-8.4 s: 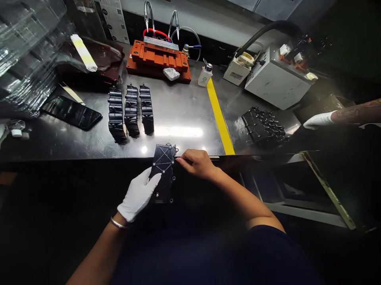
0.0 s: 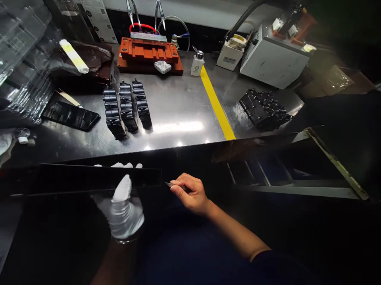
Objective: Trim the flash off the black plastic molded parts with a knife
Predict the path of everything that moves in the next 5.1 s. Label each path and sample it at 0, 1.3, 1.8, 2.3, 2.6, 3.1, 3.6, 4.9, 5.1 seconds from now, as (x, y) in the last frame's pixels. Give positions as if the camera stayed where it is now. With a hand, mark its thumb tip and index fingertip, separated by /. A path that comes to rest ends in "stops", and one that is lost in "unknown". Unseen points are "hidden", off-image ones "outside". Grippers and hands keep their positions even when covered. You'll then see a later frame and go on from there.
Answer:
black plastic molded part: (102, 178) (162, 189) (150, 219) (153, 232) (153, 228) (151, 229) (164, 206) (164, 189) (165, 190)
slim metal trimming knife: (174, 186) (186, 172) (199, 162) (202, 163) (203, 168) (191, 167) (185, 165) (201, 176) (201, 178)
left hand: (128, 172)/(106, 164) (166, 181)/(161, 171) (155, 199)/(159, 195) (156, 214)/(166, 205) (156, 211)/(170, 212) (154, 205)/(173, 209) (171, 199)/(173, 187) (169, 202)/(153, 179) (170, 205)/(155, 180)
right hand: (171, 185)/(169, 185) (175, 175)/(176, 176) (186, 175)/(186, 173) (188, 184)/(186, 179) (192, 188)/(191, 186) (183, 172)/(180, 171) (177, 166)/(174, 169) (179, 202)/(196, 187) (180, 204)/(197, 188)

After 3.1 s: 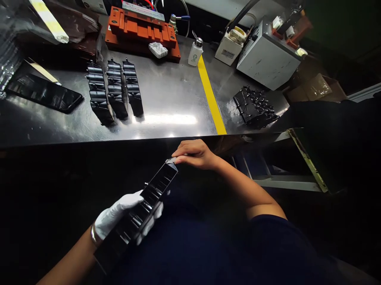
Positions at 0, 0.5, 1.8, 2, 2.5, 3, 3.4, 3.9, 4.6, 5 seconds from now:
black plastic molded part: (139, 215) (154, 194) (154, 178) (155, 179) (149, 177) (146, 188) (151, 195) (151, 192) (154, 194) (154, 190)
slim metal trimming knife: (183, 157) (177, 155) (192, 166) (193, 168) (192, 166) (193, 168) (189, 176) (185, 173) (182, 172) (184, 170)
left hand: (143, 192)/(162, 197) (161, 187)/(164, 176) (158, 191)/(143, 168) (159, 194)/(145, 169) (151, 184)/(137, 171) (143, 195)/(141, 179) (141, 200)/(148, 192) (147, 195)/(147, 178) (152, 188)/(157, 178) (152, 184)/(158, 175)
right hand: (174, 161)/(172, 160) (169, 155)/(166, 159) (169, 190)/(186, 177) (170, 192)/(188, 178) (177, 174)/(181, 176) (175, 175)/(184, 179) (177, 187)/(191, 187) (175, 212)/(177, 182) (167, 208)/(179, 181) (165, 199)/(181, 180)

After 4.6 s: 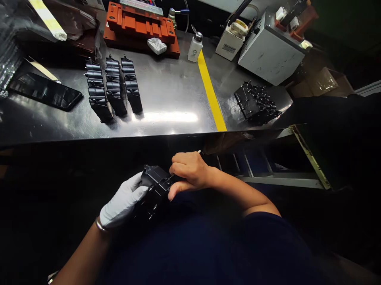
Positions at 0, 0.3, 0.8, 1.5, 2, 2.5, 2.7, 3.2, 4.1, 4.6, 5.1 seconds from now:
black plastic molded part: (153, 190) (153, 186) (152, 176) (146, 167) (149, 172) (147, 173) (148, 173) (144, 174) (147, 178) (149, 182) (148, 160)
slim metal trimming knife: (181, 168) (183, 166) (171, 173) (181, 149) (176, 168) (178, 170) (178, 170) (176, 181) (179, 177) (185, 175) (193, 158)
left hand: (151, 184)/(157, 174) (151, 180)/(157, 171) (149, 180)/(148, 165) (144, 170)/(149, 158) (147, 170)/(152, 163) (146, 172)/(150, 164) (146, 172)/(151, 166) (149, 190)/(149, 175) (149, 180)/(154, 175) (147, 178)/(155, 175) (141, 182)/(139, 173)
right hand: (165, 203)/(178, 177) (163, 194)/(180, 177) (157, 187)/(166, 177) (175, 155)/(168, 158) (169, 168)/(170, 168) (176, 169)/(175, 170) (173, 171)/(172, 171) (176, 182)/(173, 188) (169, 193)/(177, 182) (178, 182)/(181, 178) (176, 167)/(175, 149)

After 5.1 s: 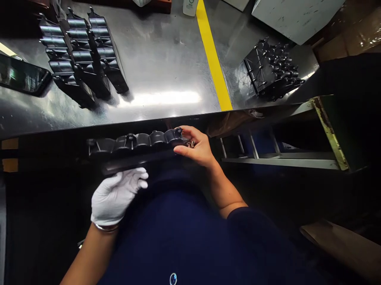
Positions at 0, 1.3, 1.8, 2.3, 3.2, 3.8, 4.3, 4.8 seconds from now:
black plastic molded part: (137, 149) (136, 169) (135, 168) (136, 169) (146, 174) (151, 176) (154, 178) (128, 162)
slim metal trimming knife: (189, 144) (170, 169) (174, 174) (178, 162) (186, 148) (187, 147) (192, 159) (169, 156)
left hand: (131, 174)/(130, 163) (141, 182)/(139, 159) (143, 181)/(139, 161) (143, 174)/(140, 162) (141, 175)/(143, 164) unknown
right hand: (169, 156)/(169, 134) (160, 196)/(171, 177) (161, 197)/(178, 178) (157, 182)/(175, 170) (165, 161)/(174, 156) (167, 161)/(175, 155) (182, 180)/(191, 178) (167, 147)/(159, 159)

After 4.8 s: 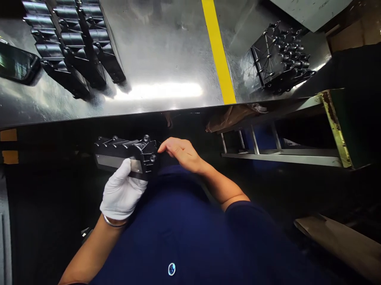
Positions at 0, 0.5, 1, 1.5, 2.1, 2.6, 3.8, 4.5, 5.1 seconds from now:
black plastic molded part: (127, 156) (141, 158) (135, 158) (133, 158) (132, 157) (135, 160) (102, 161) (101, 165) hidden
slim metal trimming knife: (170, 150) (173, 141) (169, 150) (171, 151) (170, 148) (171, 155) (168, 162) (169, 157) (182, 155)
left hand: (128, 164)/(124, 148) (135, 162)/(130, 154) (131, 163)/(134, 143) (133, 165)/(134, 149) (133, 163)/(134, 152) (133, 167)/(130, 156) (139, 165)/(130, 158) (143, 168)/(129, 162) unknown
right hand: (167, 141)/(159, 153) (171, 143)/(166, 151) (165, 154)/(160, 156) (167, 155)/(162, 155) (162, 151)/(160, 151) (168, 157)/(165, 158) (161, 162)/(164, 170) (163, 157)/(164, 163) (167, 155)/(167, 160)

